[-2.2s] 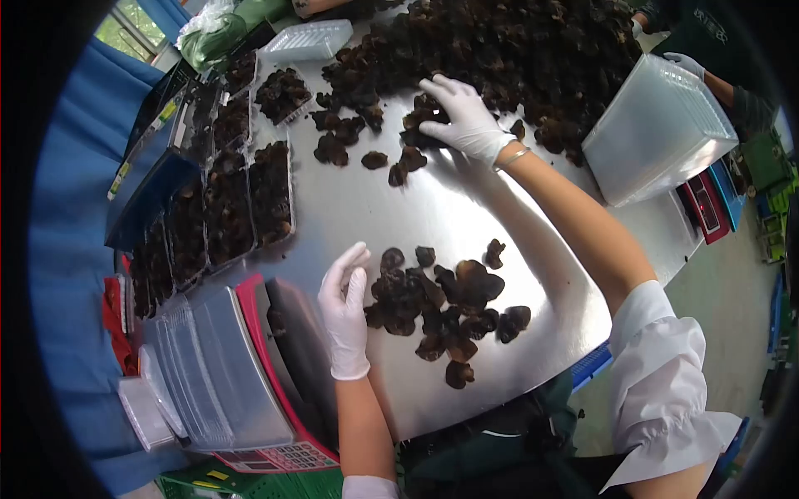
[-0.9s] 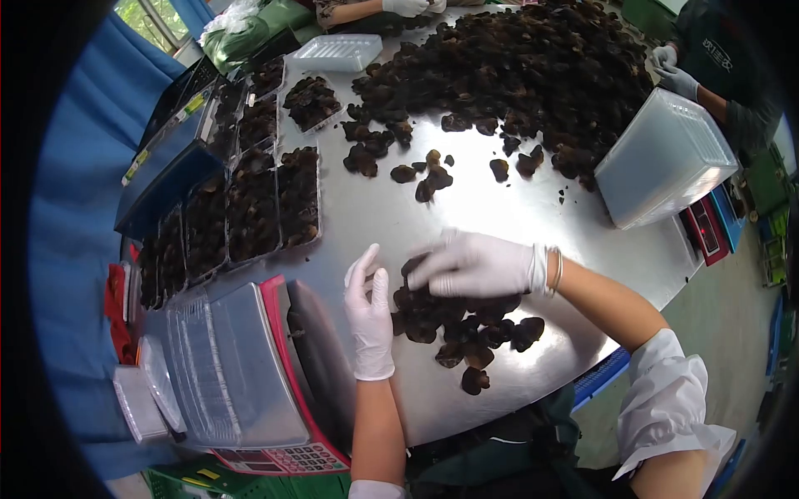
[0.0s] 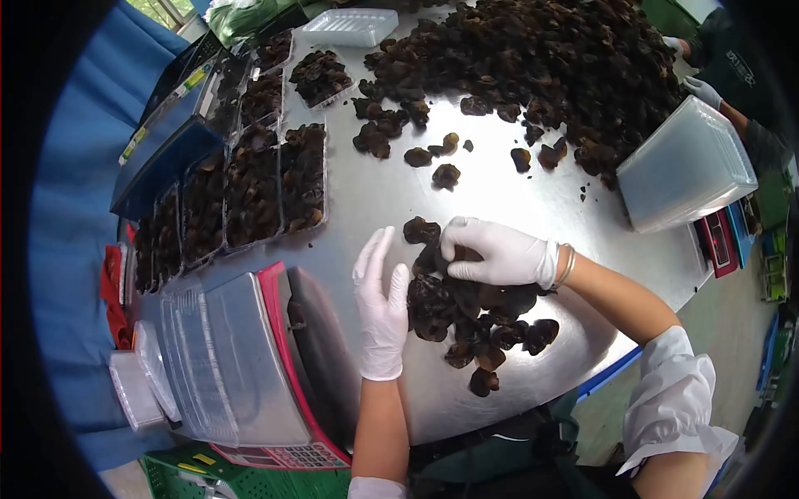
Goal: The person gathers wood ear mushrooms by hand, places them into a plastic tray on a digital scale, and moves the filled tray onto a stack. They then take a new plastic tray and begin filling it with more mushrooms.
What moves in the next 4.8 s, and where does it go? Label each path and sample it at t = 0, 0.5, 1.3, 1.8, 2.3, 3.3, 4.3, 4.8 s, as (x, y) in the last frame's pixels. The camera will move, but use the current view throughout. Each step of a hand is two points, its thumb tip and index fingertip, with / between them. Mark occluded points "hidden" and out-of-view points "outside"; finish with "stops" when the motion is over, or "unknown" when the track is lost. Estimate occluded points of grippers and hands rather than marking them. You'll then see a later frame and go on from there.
left hand: (405, 262)/(391, 232) (414, 266)/(398, 236) (387, 259)/(387, 238) (403, 266)/(403, 248) (453, 250)/(446, 215) (370, 336)/(379, 316) (357, 331)/(368, 307) (369, 323)/(379, 311)
right hand: (453, 270)/(457, 258) (418, 166)/(419, 149) (460, 192)/(463, 180) (647, 281)/(653, 279) (595, 306)/(602, 278) (442, 251)/(442, 247) (668, 307)/(674, 299) (537, 286)/(520, 258)

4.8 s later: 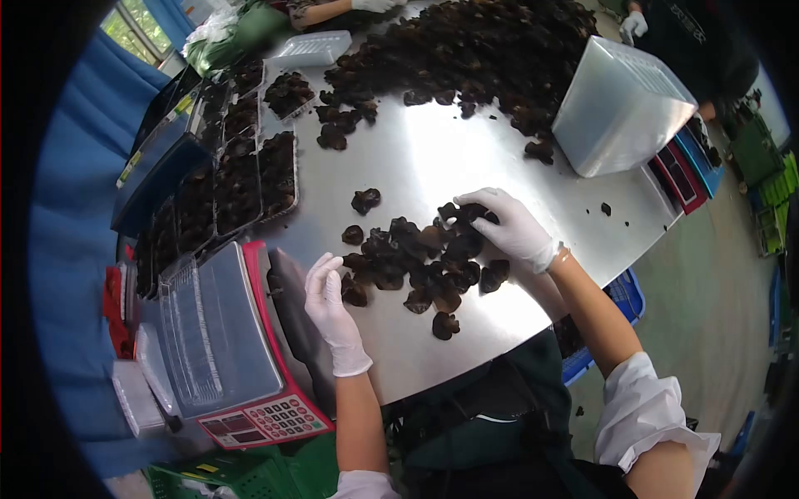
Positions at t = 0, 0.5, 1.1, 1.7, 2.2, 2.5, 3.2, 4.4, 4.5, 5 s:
clear plastic tray: (191, 332) (191, 332) (191, 332) (191, 332) (191, 332) (191, 332) (191, 332) (191, 332) (191, 332) (206, 337)
bunch of wood ear mushrooms: (422, 258) (399, 258) (416, 267) (414, 265) (414, 265) (396, 265) (402, 267) (396, 279) (398, 277) (391, 286)
left hand: (331, 271)/(339, 262) (346, 268)/(341, 249) (367, 275)/(359, 253) (348, 272)/(343, 253) (345, 269)/(342, 252) (345, 267)/(343, 252) (328, 255)/(322, 235) (374, 318)/(339, 280) (359, 331)/(329, 297) (254, 380)/(222, 361)
right hand: (477, 225)/(456, 203) (421, 257)/(405, 216) (447, 232)/(439, 218) (592, 236)/(581, 223) (495, 281)/(505, 240) (424, 292)/(417, 261) (407, 198)/(406, 171) (417, 275)/(397, 246) (421, 243)/(407, 230) (360, 253)/(354, 253)

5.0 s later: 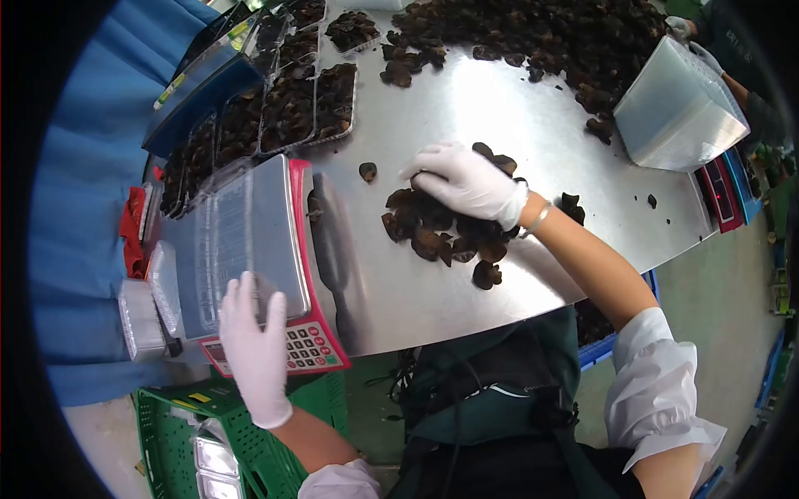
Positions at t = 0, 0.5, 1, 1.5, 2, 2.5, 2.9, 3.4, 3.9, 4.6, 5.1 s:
clear plastic tray: (231, 249) (254, 250) stops
bunch of wood ear mushrooms: (443, 222) (454, 208) (488, 210) (457, 208) (457, 208) (440, 196) (375, 184) (228, 264) (248, 257) stops
handful of wood ear mushrooms: hidden hidden hidden hidden (480, 253) (480, 253) (480, 253) (480, 253) (480, 253) (480, 253) (492, 235)
left hand: (276, 300)/(244, 276) (430, 285)/(418, 252) (436, 267)/(438, 256) (447, 278)/(445, 259) (406, 245)/(372, 198) (437, 223)/(424, 172) (386, 220)/(348, 157) (232, 309)/(206, 269) (240, 333)/(201, 294) (445, 305)/(439, 273) (497, 287)/(450, 210)
right hand: (421, 180)/(413, 180) (484, 230)/(468, 181) (539, 230)/(498, 185) (225, 261)/(203, 238) (472, 151)/(481, 128) (443, 227)/(427, 179) (387, 212)/(357, 162) (240, 268)/(201, 250) (241, 212)/(236, 196) (418, 169)/(397, 162) (549, 224)/(542, 174)

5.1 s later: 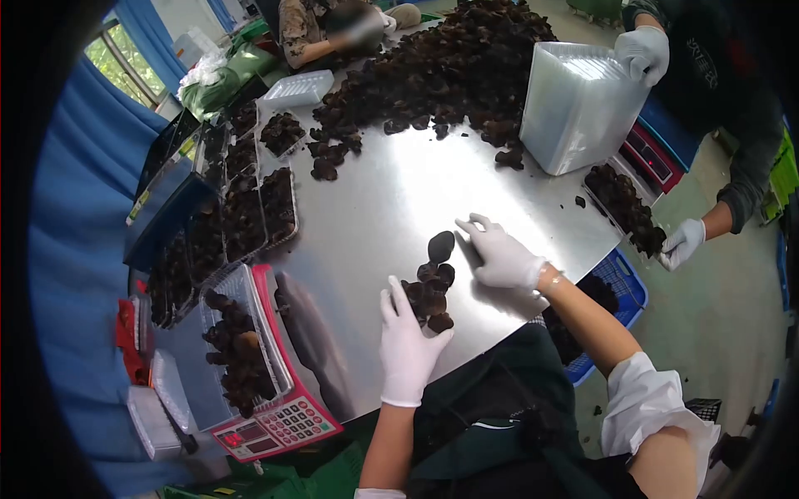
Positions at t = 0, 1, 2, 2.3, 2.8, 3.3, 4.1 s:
handful of wood ear mushrooms: (432, 289) (249, 283) (219, 307) (230, 308) (230, 308) (230, 308) hidden
left hand: (447, 332)/(385, 280) (240, 306)/(216, 279) (241, 372)/(211, 344) (195, 413)/(168, 388) (344, 428)/(336, 418) (401, 379)/(397, 368) (164, 422)/(157, 413)
right hand: (479, 263)/(461, 222) (269, 309)/(232, 283) (213, 311)/(201, 292) (212, 266)/(203, 256) (251, 349)/(242, 353) (399, 306)/(393, 264) (239, 383)/(232, 372)

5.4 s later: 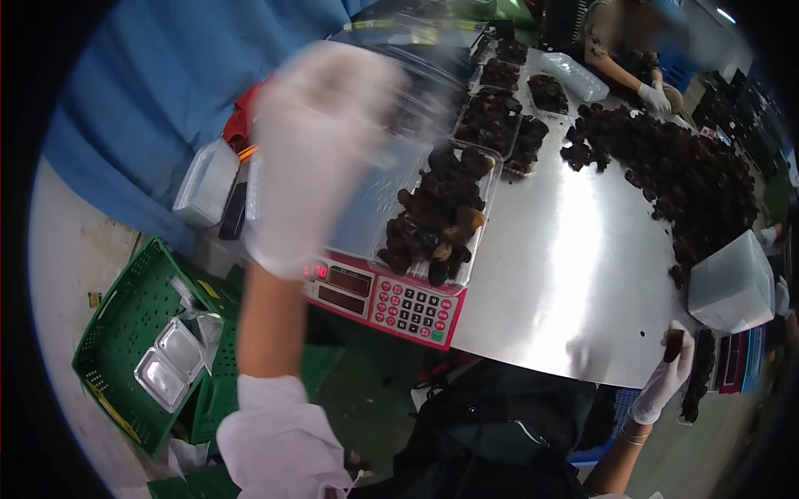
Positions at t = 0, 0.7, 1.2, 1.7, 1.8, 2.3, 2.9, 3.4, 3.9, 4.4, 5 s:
clear plastic tray: (442, 215) (442, 215) (442, 215) (442, 215) (442, 215) (442, 215) (442, 215) (442, 215) (441, 213) (461, 128) (465, 107)
clear plastic tray: (406, 81) (555, 306) stops
bunch of wood ear mushrooms: (438, 216) (438, 216) (438, 216) (438, 216) (438, 216) (438, 216) (438, 216) (438, 216) (439, 214) (460, 129) (464, 108)
single wood ear mushroom: hidden hidden hidden hidden (446, 228) (565, 299) stops
left hand: (387, 73)/(392, 86) (536, 342)/(536, 336) (386, 259)/(388, 246) (379, 254)/(380, 239) (377, 254)/(378, 240) (258, 215)/(263, 202) (317, 181)/(322, 170) (334, 167)/(339, 162) (391, 208)/(395, 205) (422, 128)/(420, 127) (427, 98)/(425, 102)
right hand: (677, 342)/(671, 331) (571, 279)/(569, 269) (447, 247)/(446, 239) (456, 209)/(453, 205) (451, 223)/(450, 220) (544, 214)/(534, 214) (523, 235)/(515, 235) (508, 233)/(502, 234) (486, 229)/(483, 241) (496, 132)/(501, 144) (528, 121)/(530, 138)

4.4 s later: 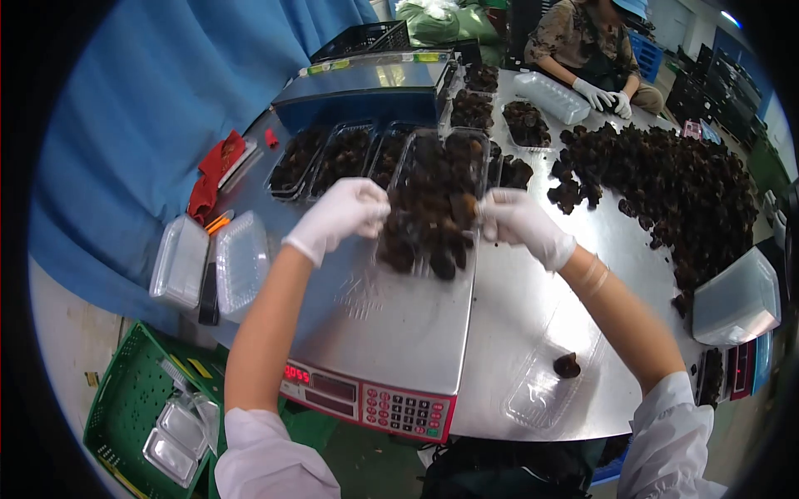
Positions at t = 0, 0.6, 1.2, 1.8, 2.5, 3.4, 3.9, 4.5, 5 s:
clear plastic tray: (433, 202) (435, 163) stops
clear plastic tray: (556, 366) (556, 366) (558, 362) (409, 305) (416, 294) (416, 294) (416, 294) (462, 308) (573, 340)
clear plastic tray of mushrooms: (710, 377) (710, 377) (710, 377) (710, 377) (710, 377) (710, 377) (710, 377) (701, 401) (702, 405)
bunch of wood ear mushrooms: (432, 206) (435, 164) stops
single wood ear mushroom: (567, 366) (567, 366) (573, 358) (445, 302) (438, 306) (438, 306) (438, 306) (501, 300) (593, 333)
left hand: (387, 208)/(386, 207) (392, 158)/(391, 161) (521, 448)/(537, 437) (551, 421)/(556, 414) (583, 383)/(589, 376) (594, 359)/(602, 343) (405, 387)/(388, 362) (471, 397)/(470, 376) (573, 415)/(588, 400)
right hand: (475, 205)/(482, 220) (511, 178)/(515, 195) (603, 348)/(596, 364) (472, 290)/(474, 311) (689, 197)/(708, 188) (679, 326)/(687, 299) (708, 447)/(705, 437) (701, 440)/(703, 426) (706, 449)/(704, 433)

